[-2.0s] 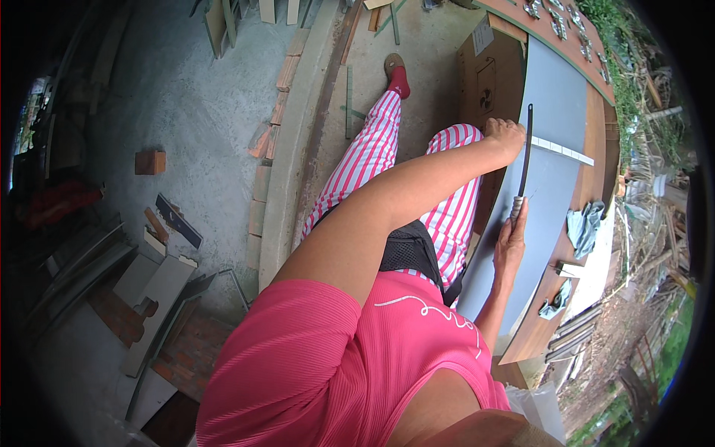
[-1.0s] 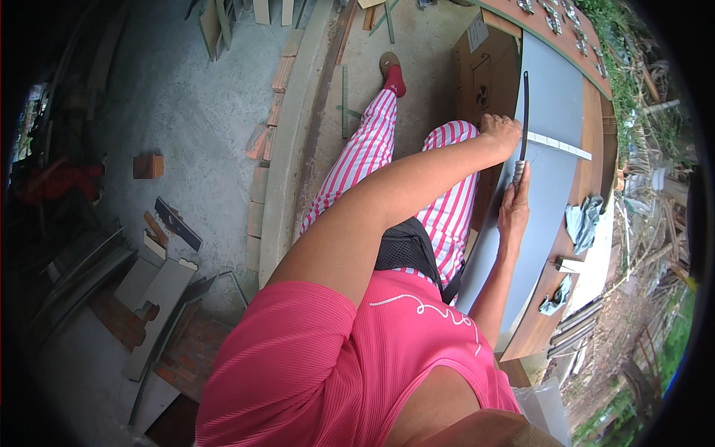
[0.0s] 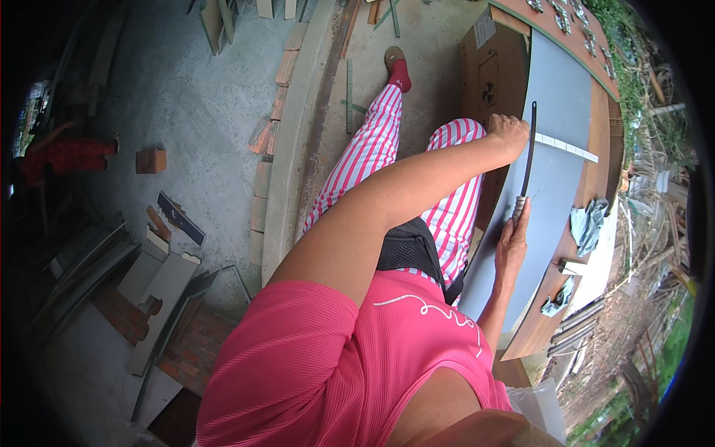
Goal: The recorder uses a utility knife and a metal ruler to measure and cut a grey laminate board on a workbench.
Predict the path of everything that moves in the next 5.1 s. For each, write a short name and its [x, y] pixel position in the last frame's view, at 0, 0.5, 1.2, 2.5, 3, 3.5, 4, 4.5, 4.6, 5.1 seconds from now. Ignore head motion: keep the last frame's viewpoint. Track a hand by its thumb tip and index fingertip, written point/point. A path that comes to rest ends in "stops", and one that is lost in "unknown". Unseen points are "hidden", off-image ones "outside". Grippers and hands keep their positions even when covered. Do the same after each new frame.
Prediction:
hacksaw blade with wrapped handle: [530, 160] [532, 131] [531, 136] [534, 129] [532, 135] [565, 167] [540, 156] [529, 158] [528, 157] [540, 124]
right hand: [513, 219]/[532, 198] [518, 191]/[538, 168] [518, 194]/[536, 172] [519, 187]/[538, 165] [517, 195]/[536, 174] [536, 225]/[550, 213] [507, 216]/[531, 197] [497, 222]/[521, 200] [495, 222]/[520, 199] [507, 189]/[534, 163]

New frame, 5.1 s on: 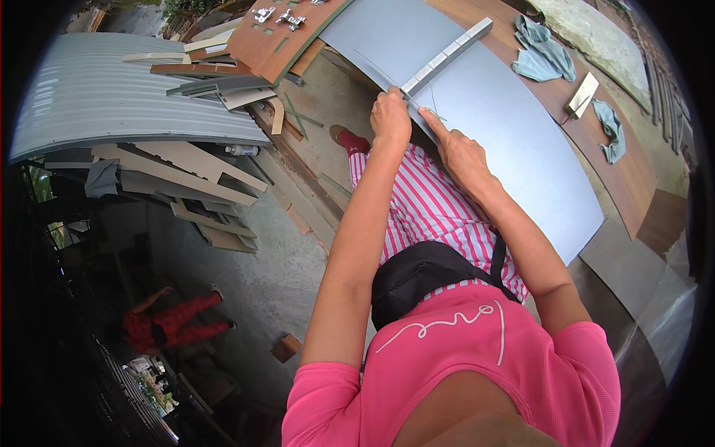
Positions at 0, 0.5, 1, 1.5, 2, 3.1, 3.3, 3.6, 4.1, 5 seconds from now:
hacksaw blade with wrapped handle: [393, 85] [408, 102] [384, 77] [401, 95] [400, 94] [412, 75] [408, 89] [408, 96] [398, 86] [406, 97]
right hand: [449, 146]/[428, 110] [464, 167]/[444, 132] [437, 134]/[415, 101] [453, 156]/[432, 122] [452, 155]/[432, 120] [462, 134]/[447, 101] [460, 148]/[446, 116] [459, 157]/[444, 123] [449, 142]/[431, 111] [457, 153]/[439, 121]

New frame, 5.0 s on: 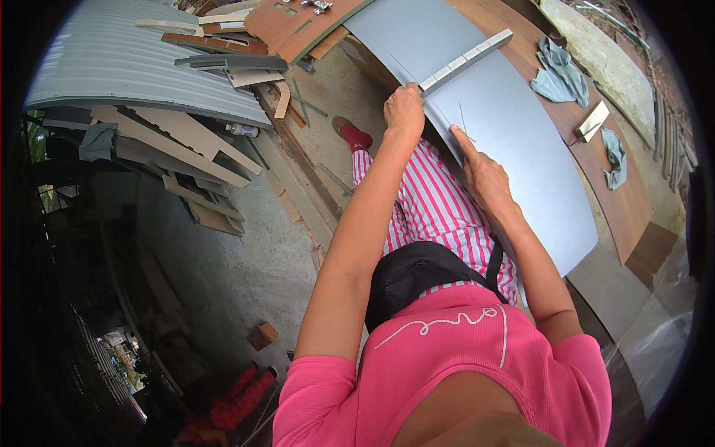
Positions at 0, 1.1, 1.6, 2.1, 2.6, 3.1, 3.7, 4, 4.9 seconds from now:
hacksaw blade with wrapped handle: [428, 96] [432, 102] [417, 85] [409, 72] [428, 100] [432, 102] [439, 101] [421, 82] [425, 88]
left hand: [420, 99]/[412, 95] [420, 99]/[412, 96] [421, 99]/[413, 97] [422, 98]/[414, 96] [419, 99]/[411, 97] [417, 97]/[409, 94] [434, 90]/[428, 83] [432, 91]/[424, 85] [438, 91]/[430, 84]
right hand: [469, 158]/[456, 125] [473, 167]/[463, 133] [460, 145]/[448, 111] [454, 131]/[440, 99] [473, 161]/[459, 128] [476, 168]/[464, 134] [481, 158]/[466, 127] [461, 134]/[442, 104] [472, 144]/[453, 113]

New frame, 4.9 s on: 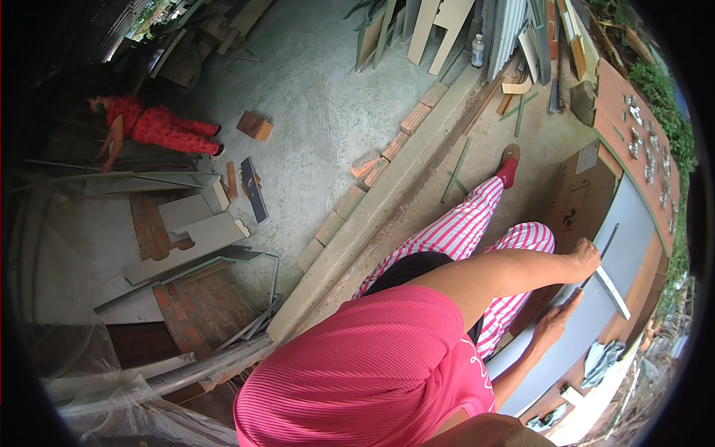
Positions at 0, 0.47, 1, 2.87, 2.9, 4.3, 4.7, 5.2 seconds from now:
hacksaw blade with wrapped handle: [597, 265] [602, 253] [595, 264] [596, 265] [598, 260] [598, 257] [588, 276] [600, 255]
right hand: [560, 310]/[583, 291] [569, 299]/[590, 282] [558, 312]/[580, 294] [557, 313]/[579, 296] [561, 308]/[582, 290] [562, 306]/[583, 288] [548, 321]/[571, 306] [562, 303]/[585, 287]

